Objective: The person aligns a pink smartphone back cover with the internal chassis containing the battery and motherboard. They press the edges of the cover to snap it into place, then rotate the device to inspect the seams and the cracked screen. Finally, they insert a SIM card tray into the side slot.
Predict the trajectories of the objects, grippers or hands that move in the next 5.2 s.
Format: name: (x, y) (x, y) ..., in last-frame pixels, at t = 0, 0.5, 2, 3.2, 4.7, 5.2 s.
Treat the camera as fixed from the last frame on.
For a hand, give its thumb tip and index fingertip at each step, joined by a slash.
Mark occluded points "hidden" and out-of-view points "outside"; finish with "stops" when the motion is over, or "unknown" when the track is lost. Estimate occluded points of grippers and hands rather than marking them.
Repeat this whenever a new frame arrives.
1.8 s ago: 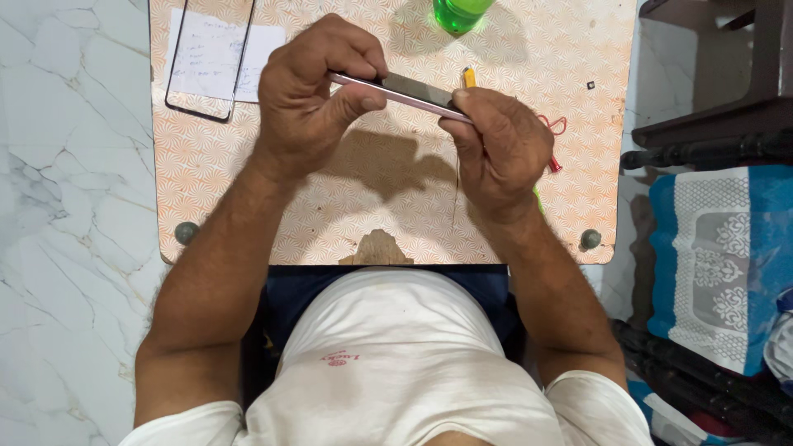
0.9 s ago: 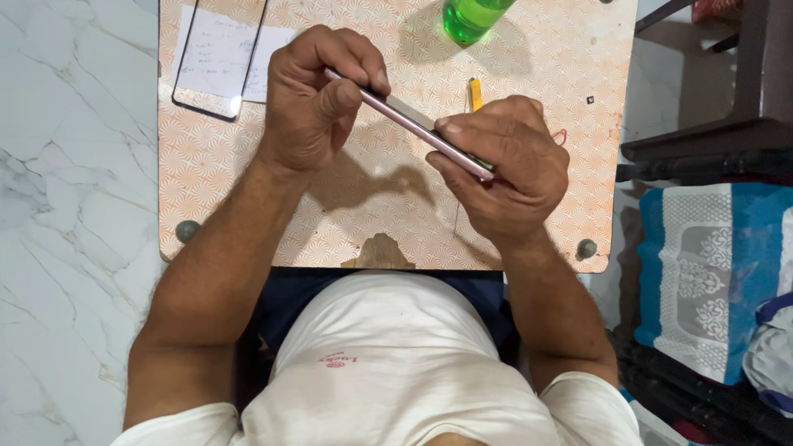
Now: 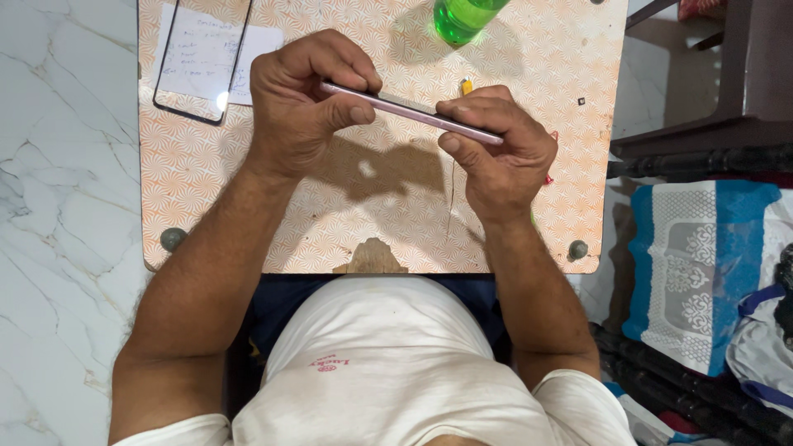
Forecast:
pink smartphone with cracked screen: (411, 109) (413, 110) (409, 100) (407, 113) (365, 93) (380, 110)
left hand: (372, 115)/(358, 87) (396, 126)/(375, 102) (379, 74)/(370, 106) (407, 89)/(397, 85) (306, 39)/(393, 24) (336, 52)/(400, 33)
right hand: (441, 142)/(456, 115) (439, 123)/(448, 107) (457, 90)/(438, 67) (439, 61)/(428, 37) (316, 224)/(338, 108) (269, 212)/(256, 53)

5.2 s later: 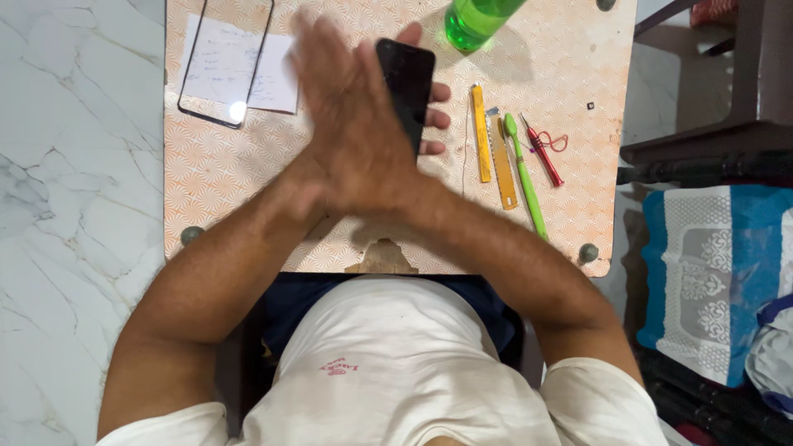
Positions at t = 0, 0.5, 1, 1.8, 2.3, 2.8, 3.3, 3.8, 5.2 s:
pink smartphone with cracked screen: (399, 114) (410, 114) (403, 106) (401, 100) (370, 81) (359, 90) (366, 106) (366, 101) (356, 91)
left hand: (361, 58)/(420, 42) (375, 72)/(425, 47) (382, 66)/(432, 66) (390, 59)/(429, 62) (315, 23)/(392, 21) (337, 59)/(372, 55) (329, 56)/(384, 80) (327, 59)/(386, 77) (281, 38)/(374, 69)
right hand: (293, 207)/(288, 58) (317, 139)/(328, 3) (328, 118)/outside unknown

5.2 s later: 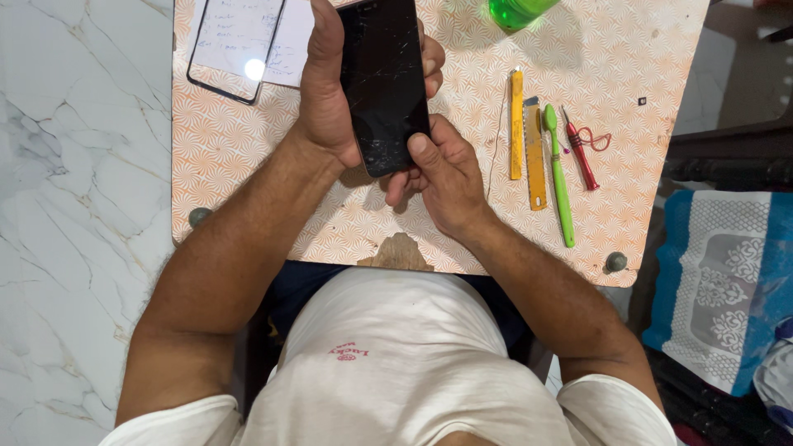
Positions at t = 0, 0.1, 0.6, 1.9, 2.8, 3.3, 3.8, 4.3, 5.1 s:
pink smartphone with cracked screen: (383, 84) (383, 85) (381, 87) (382, 91) (382, 91) (381, 93) (380, 93) (426, 99) (483, 133)
left hand: (306, 22)/(407, 62) (307, 23)/(408, 61) (308, 30)/(409, 64) (317, 41)/(408, 73) (320, 45)/(412, 75) (321, 42)/(410, 65) (319, 39)/(408, 65) (387, 20)/(430, 26) (459, 79)/(472, 109)
right hand: (421, 135)/(402, 141) (421, 136)/(403, 143) (419, 139)/(399, 144) (418, 141)/(402, 147) (418, 143)/(401, 148) (417, 142)/(402, 149) (417, 140)/(400, 143) (433, 165)/(455, 122) (477, 158)/(499, 131)

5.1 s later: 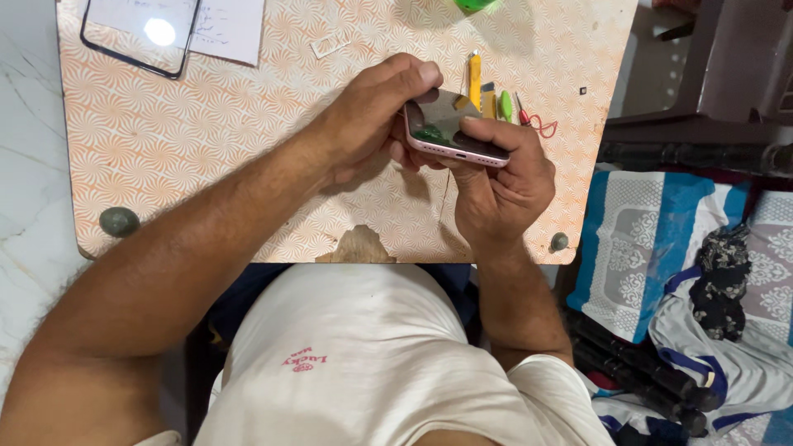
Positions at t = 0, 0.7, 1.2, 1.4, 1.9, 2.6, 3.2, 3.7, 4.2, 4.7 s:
pink smartphone with cracked screen: (451, 125) (450, 127) (430, 100) (430, 98) (413, 81) (402, 73) (396, 62) (398, 64) (383, 60) (368, 78)
left hand: (424, 63)/(433, 94) (419, 66)/(433, 92) (409, 58)/(416, 32) (405, 57)/(410, 29) (369, 22)/(373, 40) (343, 4)/(370, 19) (398, 37)/(390, 10) (365, 5)/(396, 15) (395, 50)/outside (326, 2)/(406, 10)
right hand: (449, 154)/(470, 125) (446, 151)/(470, 123) (440, 167)/(459, 119) (459, 168)/(459, 120) (446, 143)/(469, 59) (438, 121)/(425, 99) (423, 120)/(417, 86) (420, 124)/(419, 88) (375, 152)/(400, 95) (342, 174)/(359, 118)

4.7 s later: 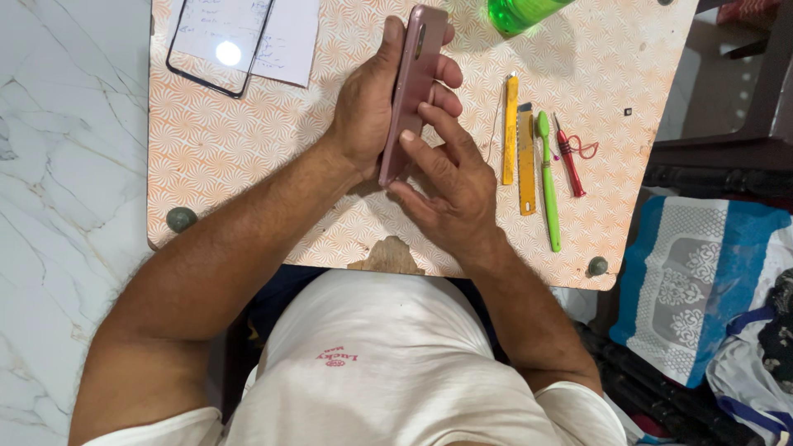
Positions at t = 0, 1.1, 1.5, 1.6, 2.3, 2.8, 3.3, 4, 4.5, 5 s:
left hand: (381, 27)/(451, 34) (392, 28)/(423, 42) (404, 49)/(445, 45) (412, 51)/(457, 54) (378, 32)/(447, 42) (378, 27)/(444, 57) (389, 36)/(440, 61) (403, 49)/(442, 70) stops
right hand: (382, 181)/(401, 129) (399, 176)/(427, 118) (439, 152)/(429, 131) (449, 148)/(431, 132) (452, 135)/(425, 144) (448, 139)/(423, 147) stops

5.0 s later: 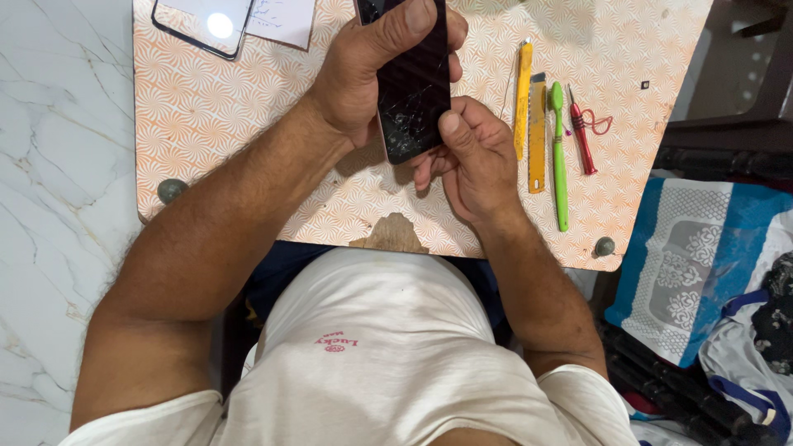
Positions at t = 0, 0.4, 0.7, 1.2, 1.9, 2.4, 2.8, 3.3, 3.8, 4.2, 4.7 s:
pink smartphone with cracked screen: (410, 71) (410, 73) (410, 75) (411, 74) (410, 63) (413, 63) (429, 35) (419, 44) (417, 38) (403, 42) (429, 43)
left hand: (413, 12)/(449, 33) (417, 15)/(450, 35) (420, 19)/(451, 38) (417, 13)/(450, 37) (421, 2)/(449, 33) outside/(450, 26) (428, 4)/outside outside outside outside/(451, 25) outside
right hand: (454, 115)/(430, 123) (453, 117)/(428, 125) (451, 118)/(426, 126) (454, 119)/(429, 127) (457, 113)/(433, 121) (460, 112)/(437, 120) (460, 107)/(441, 104) (398, 150)/(427, 94) (355, 144)/outside (372, 143)/(405, 71) (458, 105)/(420, 114)

